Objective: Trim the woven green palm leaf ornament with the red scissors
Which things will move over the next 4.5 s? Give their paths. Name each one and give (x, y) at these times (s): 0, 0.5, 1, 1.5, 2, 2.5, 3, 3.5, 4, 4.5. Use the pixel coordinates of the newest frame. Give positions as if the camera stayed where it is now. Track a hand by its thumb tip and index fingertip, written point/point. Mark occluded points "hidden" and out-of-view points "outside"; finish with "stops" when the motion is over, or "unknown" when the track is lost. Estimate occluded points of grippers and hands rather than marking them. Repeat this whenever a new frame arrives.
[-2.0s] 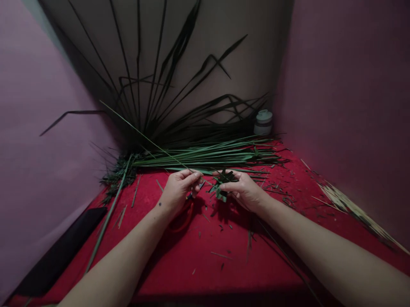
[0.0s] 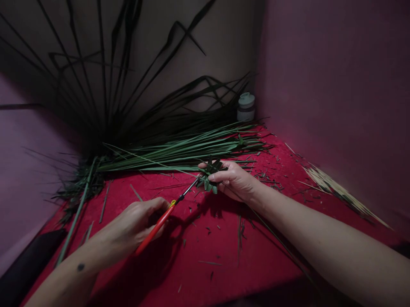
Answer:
woven green palm leaf ornament: (210, 176) (211, 177) (208, 180) (207, 183) (207, 183) (207, 186) stops
red and yellow handled scissors: hidden (170, 209) (167, 213) (169, 216) (165, 211) (161, 207) (168, 206) (170, 206) stops
right hand: (210, 179)/(201, 164) (210, 180)/(201, 166) (207, 184)/(199, 171) (207, 187)/(200, 175) (204, 181)/(199, 174) (203, 183)/(202, 178) (203, 186)/(199, 183) (203, 186)/(192, 182) stops

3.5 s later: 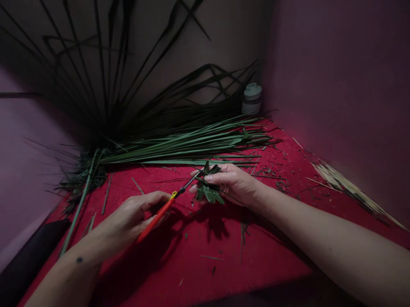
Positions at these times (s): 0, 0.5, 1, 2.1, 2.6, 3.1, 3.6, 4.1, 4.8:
woven green palm leaf ornament: (209, 182) (210, 182) (210, 182) (197, 198) (192, 205) (187, 216) (193, 214) (191, 212) (194, 216)
red and yellow handled scissors: (171, 200) (172, 199) (174, 200) (155, 186) (150, 189) (149, 193) (169, 212) (160, 192) (155, 187)
left hand: (168, 216)/(177, 206) (170, 215)/(176, 207) (173, 216)/(175, 217) (170, 196)/(164, 192) (170, 200)/(167, 196) (170, 212)/(170, 204) (174, 221)/(171, 210) (179, 212)/(171, 198) (178, 197)/(169, 192)
right hand: (206, 180)/(195, 176) (206, 178)/(195, 176) (207, 178)/(196, 175) (195, 196)/(198, 185) (195, 208)/(188, 205) (200, 219)/(177, 223) (199, 218)/(177, 180) (192, 217)/(178, 195) (187, 215)/(182, 206)

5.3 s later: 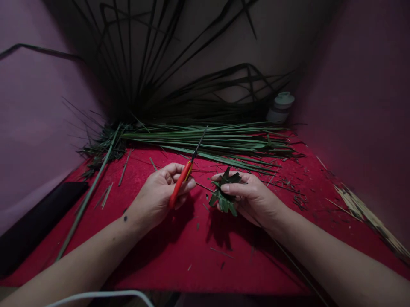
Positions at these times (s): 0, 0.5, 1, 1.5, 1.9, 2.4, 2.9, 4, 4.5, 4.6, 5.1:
woven green palm leaf ornament: (224, 191) (234, 177) (242, 168) (237, 177) (234, 183) (231, 187) (230, 189) (230, 192) (220, 178) stops
red and yellow handled scissors: (187, 171) (193, 181) (194, 185) (200, 208) stops
left hand: (201, 183)/(187, 178) (193, 193)/(187, 188) (192, 194)/(191, 188) (219, 179)/(217, 166) (227, 181)/(224, 173) (224, 185)/(224, 181) (224, 190)/(223, 183) (223, 191)/(221, 184) (215, 176)/(210, 173) stops
right hand: (221, 188)/(216, 179) (231, 178)/(224, 170) (241, 167)/(234, 160) (234, 175)/(228, 161) (230, 184)/(222, 168) (227, 189)/(220, 172) (226, 191)/(218, 172) (222, 185)/(221, 181) (234, 189)/(230, 202) (236, 198)/(237, 208) (231, 201)/(240, 213)

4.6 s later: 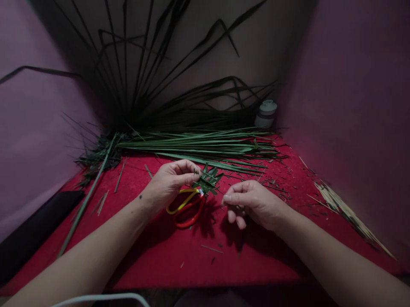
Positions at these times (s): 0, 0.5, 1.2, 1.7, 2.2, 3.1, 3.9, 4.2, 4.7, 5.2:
woven green palm leaf ornament: (208, 180) (206, 182) (208, 183) (215, 191) (215, 194) (215, 194) (219, 173) (215, 177) (216, 180) (218, 179)
left hand: (202, 178)/(199, 175) (202, 177)/(200, 174) (204, 177)/(201, 176) (209, 187)/(208, 177) (210, 188)/(211, 179) (211, 180)/(209, 183) (213, 181)/(207, 176) (210, 186)/(205, 173) (211, 194)/(208, 176) (210, 187)/(208, 171)
right hand: (222, 197)/(224, 207) (218, 201)/(227, 211) (219, 205)/(229, 216) (217, 193)/(216, 203) (216, 198)/(217, 206) (217, 194)/(215, 200) (212, 176)/(216, 170) (210, 182)/(215, 170) (211, 186)/(213, 173) (214, 185)/(219, 170)

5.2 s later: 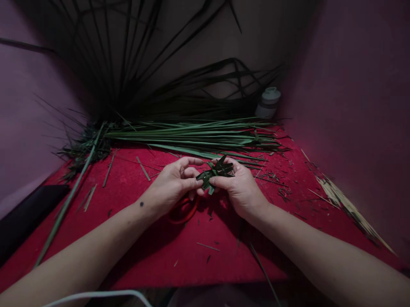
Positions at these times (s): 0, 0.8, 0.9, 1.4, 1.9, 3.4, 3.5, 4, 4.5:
woven green palm leaf ornament: (215, 174) (216, 175) (215, 174) (212, 175) (222, 166) (242, 151) (241, 151) stops
red and yellow handled scissors: (187, 206) (187, 206) (187, 206) (187, 206) (192, 193) (196, 189) stops
left hand: (206, 182)/(204, 165) (209, 186)/(207, 168) (209, 188)/(206, 169) (204, 186)/(201, 165) (192, 193)/(188, 190) (191, 205)/(188, 207) (191, 204)/(189, 206) (191, 203)/(190, 203) (192, 203)/(191, 199)
right hand: (210, 181)/(216, 163) (211, 182)/(214, 164) (208, 182)/(213, 165) (207, 181)/(211, 181) (216, 173)/(221, 177) (233, 154)/(238, 155) (232, 155)/(236, 155) (232, 158)/(236, 157) (231, 161)/(237, 159)

